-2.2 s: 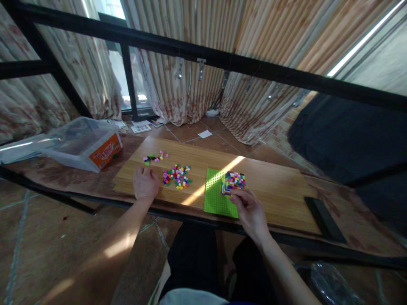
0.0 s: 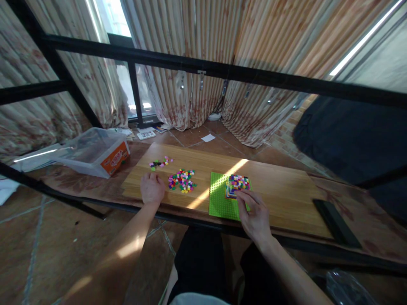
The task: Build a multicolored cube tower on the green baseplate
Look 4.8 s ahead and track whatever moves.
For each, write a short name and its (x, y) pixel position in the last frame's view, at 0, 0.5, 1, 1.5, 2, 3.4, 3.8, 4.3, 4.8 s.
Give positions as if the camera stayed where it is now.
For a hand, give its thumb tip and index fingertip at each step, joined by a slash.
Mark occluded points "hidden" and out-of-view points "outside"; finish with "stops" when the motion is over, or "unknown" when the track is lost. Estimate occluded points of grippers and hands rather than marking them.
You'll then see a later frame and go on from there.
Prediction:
right hand: (239, 200)/(232, 195) (202, 193)/(197, 192) (198, 190)/(194, 191) (234, 203)/(227, 200) (245, 187)/(241, 185) (243, 194)/(239, 185) (242, 195)/(238, 186) (225, 211)/(220, 201) (193, 195)/(189, 195)

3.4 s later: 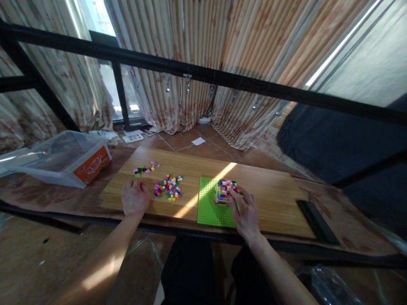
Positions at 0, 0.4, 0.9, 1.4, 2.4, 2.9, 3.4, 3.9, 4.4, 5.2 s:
right hand: (231, 199)/(228, 190) (231, 200)/(227, 191) (213, 219)/(208, 208) (181, 203)/(176, 202) (210, 210)/(206, 208) (231, 191)/(227, 191) (230, 190)/(227, 194) (231, 196)/(227, 191) (232, 198)/(227, 192) (173, 203)/(174, 200)

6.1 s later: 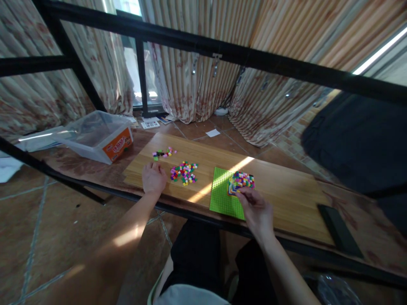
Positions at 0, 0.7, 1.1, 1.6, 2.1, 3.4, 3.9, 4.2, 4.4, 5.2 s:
right hand: (239, 193)/(237, 193) (243, 182)/(240, 183) (243, 184)/(239, 183) (243, 188)/(238, 182) (243, 190)/(239, 184) (208, 194)/(202, 192) (196, 180)/(193, 181) (200, 195)/(198, 197) (202, 205)/(200, 207) (287, 223)/(282, 222)

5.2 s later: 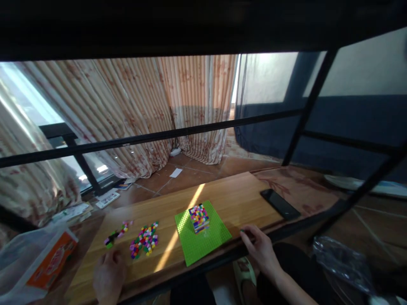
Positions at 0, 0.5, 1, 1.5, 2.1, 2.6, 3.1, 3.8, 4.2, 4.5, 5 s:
small teal green brick: hidden hidden hidden (158, 223) (158, 223) (158, 223) (158, 223) (158, 223) (158, 223) (158, 223) (163, 216)
left hand: (115, 254)/(117, 253) (126, 286)/(124, 284) (186, 255)/(184, 246) (204, 231)/(190, 208) (202, 225)/(192, 203) (195, 222)/(188, 205) (194, 215)/(191, 206) (194, 215)/(191, 208) (181, 215)/(179, 207) (153, 224)/(155, 219) (158, 227)/(160, 224)
right hand: (241, 233)/(240, 233) (266, 222)/(263, 221) (241, 225)/(237, 226) (201, 214)/(197, 213) (197, 215)/(191, 216) (198, 218)/(189, 217) (198, 214)/(192, 212) (197, 212)/(194, 209) (200, 209)/(197, 206) (202, 207)/(199, 207) (201, 210)/(197, 209)

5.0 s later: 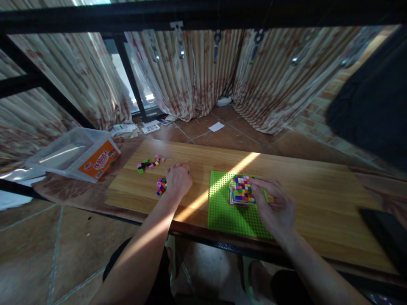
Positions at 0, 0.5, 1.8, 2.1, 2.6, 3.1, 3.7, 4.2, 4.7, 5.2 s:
small teal green brick: (196, 168) (207, 162) (261, 179) (253, 180) hidden hidden hidden hidden hidden hidden
left hand: (187, 175)/(190, 173) (208, 167)/(207, 163) (234, 188)/(232, 182) (235, 188)/(233, 185) (235, 190)/(233, 190) (241, 191)/(233, 195) (238, 191)/(234, 193) (232, 179)/(228, 185) (244, 189)/(244, 182) (241, 189)/(241, 183)
right hand: (254, 187)/(248, 183) (258, 184)/(251, 180) (261, 184)/(258, 181) (257, 188)/(248, 182) (243, 190)/(238, 187) (242, 190)/(238, 189) (241, 192)/(235, 191) (270, 182)/(265, 178) (243, 196)/(240, 189) (258, 191)/(256, 189)

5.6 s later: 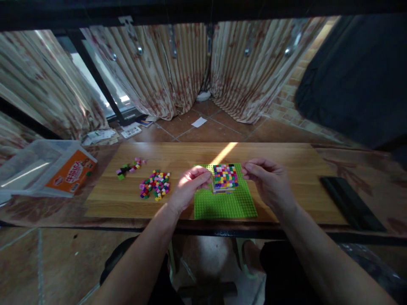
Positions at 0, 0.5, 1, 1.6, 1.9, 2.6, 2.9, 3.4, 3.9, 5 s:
left hand: (212, 174)/(210, 176) (212, 174)/(210, 175) (213, 177)/(211, 176) (214, 177)/(210, 178) (214, 177)/(210, 178) (213, 176)/(211, 175) (213, 174)/(212, 173) (216, 174)/(215, 169) (232, 181)/(235, 181) (236, 180)/(237, 180)
right hand: (248, 165)/(250, 164) (245, 171)/(242, 168) (239, 181)/(240, 181) (239, 183)/(234, 183) (240, 180)/(238, 179) (236, 179)/(238, 178) (235, 179)/(237, 180) (233, 178)/(235, 179) (246, 161)/(243, 170) (240, 167)/(239, 174)

